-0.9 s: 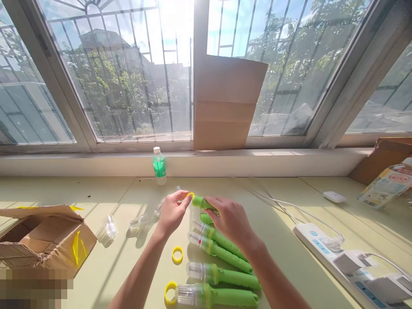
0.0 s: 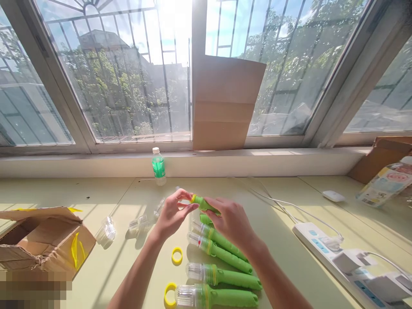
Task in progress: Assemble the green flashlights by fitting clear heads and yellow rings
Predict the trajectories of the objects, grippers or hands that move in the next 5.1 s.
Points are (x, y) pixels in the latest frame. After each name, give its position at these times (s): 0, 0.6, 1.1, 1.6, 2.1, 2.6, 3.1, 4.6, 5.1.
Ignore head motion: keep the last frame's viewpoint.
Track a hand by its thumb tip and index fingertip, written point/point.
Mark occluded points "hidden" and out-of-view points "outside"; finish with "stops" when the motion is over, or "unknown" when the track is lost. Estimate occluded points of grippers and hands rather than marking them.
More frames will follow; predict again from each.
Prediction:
left hand: (198, 204)/(193, 202) (201, 209)/(192, 203) (199, 210)/(191, 204) (200, 208)/(190, 202) (200, 211)/(193, 200) (195, 206)/(193, 200) (194, 207)/(191, 200) (196, 210)/(193, 200) (197, 213)/(192, 202)
right hand: (207, 209)/(202, 203) (204, 208)/(200, 209) (203, 208)/(200, 218) (206, 217)/(205, 217) (205, 212)/(205, 217) (206, 211)/(207, 216) (206, 211)/(210, 218) (208, 210)/(213, 221) (208, 209)/(217, 224)

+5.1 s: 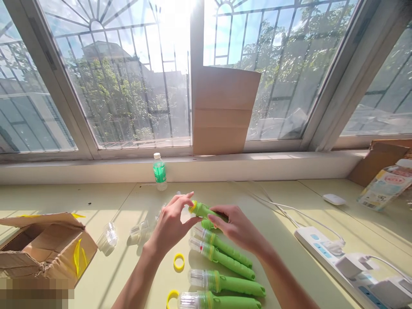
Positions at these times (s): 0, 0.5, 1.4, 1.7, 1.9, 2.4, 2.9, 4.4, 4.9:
yellow ring: (193, 206) (194, 203) (197, 206) (197, 204) (196, 207) (195, 205) (197, 202) stops
left hand: (198, 218)/(193, 207) (193, 212)/(194, 208) (199, 216)/(195, 211) (196, 213)/(195, 212) (197, 214)/(195, 209) (196, 212)/(195, 208) (195, 213)/(193, 210) (192, 211)/(191, 211) (158, 202)/(163, 206)
right hand: (209, 213)/(218, 228) (208, 220)/(212, 220) (207, 222)/(210, 221) (208, 215)/(211, 224) (205, 219)/(210, 224) (207, 211)/(207, 224) (206, 215)/(208, 219) (210, 208)/(210, 223) (208, 209)/(210, 226)

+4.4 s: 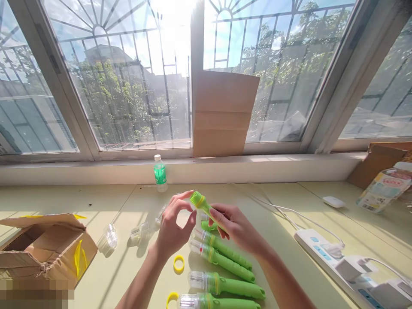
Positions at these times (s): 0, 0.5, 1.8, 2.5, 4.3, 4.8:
green flashlight handle: (205, 206) (203, 208) (201, 212) (200, 212) (213, 212) (211, 213)
yellow ring: (200, 201) (198, 203) (195, 207) (195, 208) (207, 209) (206, 210)
left hand: (192, 212)/(191, 213) (159, 203)/(163, 207) (158, 215)/(155, 218) (156, 218)/(154, 222) unknown
right hand: (210, 209)/(210, 224) (208, 210)/(209, 227) (205, 214)/(210, 232) (205, 215)/(210, 232) (216, 215)/(224, 228) (215, 215)/(222, 227)

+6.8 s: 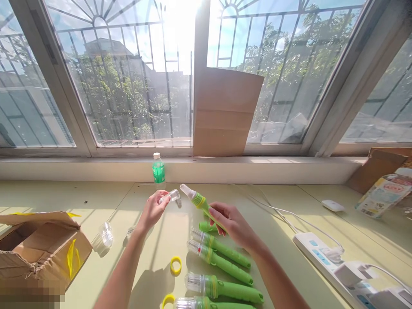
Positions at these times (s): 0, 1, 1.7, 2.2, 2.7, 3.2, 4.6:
green flashlight handle: (206, 208) (207, 218) (199, 223) (190, 240) (197, 247) (202, 256) (197, 246)
yellow ring: (202, 203) (197, 214) (190, 218) (184, 233) (188, 235) (189, 236) (191, 238)
small clear light insert: (187, 191) (181, 206) hidden hidden hidden hidden hidden
clear flashlight head: (171, 197) (178, 205) (180, 215) (176, 227) (179, 228) (182, 229) (183, 232)
left hand: (169, 198)/(168, 197) (187, 211)/(186, 200) (185, 202)/(178, 210) (179, 202)/(173, 216) (184, 204)/(174, 222) (187, 205)/(179, 223) (186, 212)/(180, 229)
right hand: (209, 209)/(208, 220) (208, 225)/(207, 218) (204, 221)/(203, 230) (192, 241)/(193, 252) (195, 243)/(193, 254) (201, 234)/(191, 257) (196, 245)/(192, 253)

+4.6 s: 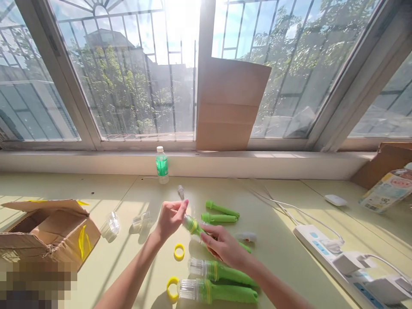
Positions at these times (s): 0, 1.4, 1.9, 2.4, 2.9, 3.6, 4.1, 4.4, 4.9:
green flashlight handle: (200, 232) (214, 226) (214, 226) (214, 226) (214, 226) (214, 226) (214, 226) (214, 226) hidden
yellow ring: (194, 227) (206, 227) (206, 227) (206, 227) (206, 227) (206, 227) hidden hidden hidden
clear flashlight head: (187, 221) (196, 222) stops
green flashlight handle: (219, 218) (206, 200) (203, 204) (204, 202) (205, 203) (206, 200) (205, 201) (205, 202) (209, 200)
yellow ring: (179, 251) (184, 202) (186, 193) (191, 197) (193, 199) (193, 195) (192, 196) (192, 194) (196, 192)
left hand: (189, 202)/(184, 218) (185, 203)/(186, 204) (187, 195)/(183, 199) (193, 199)/(194, 203) (193, 201)/(195, 201) (194, 202)/(192, 200) (194, 206)/(188, 203) (195, 207)/(189, 201) (199, 210)/(192, 200)
right hand: (199, 233)/(194, 240) (214, 210)/(211, 207) (213, 215)/(208, 216) (215, 211)/(205, 203) (216, 209)/(208, 206) (208, 210)/(202, 210) (205, 214)/(201, 212) (206, 210)/(204, 217) (202, 218)/(205, 213)

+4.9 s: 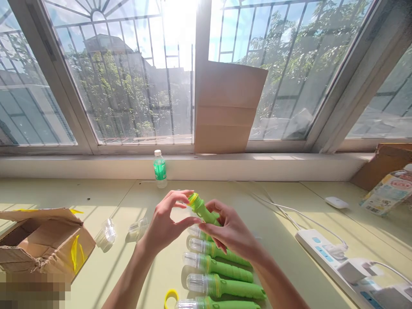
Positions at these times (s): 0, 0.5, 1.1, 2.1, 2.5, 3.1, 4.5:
left hand: (198, 217)/(190, 208) (194, 210)/(188, 206) (194, 217)/(190, 208) (190, 213)/(190, 211) (197, 215)/(192, 205) (195, 209)/(192, 207) (192, 213)/(194, 210)
right hand: (200, 226)/(203, 220) (202, 213)/(201, 228) (201, 215)/(202, 226) (199, 217)/(201, 224) (208, 211)/(208, 215) (203, 214)/(204, 216) (204, 211)/(207, 224)

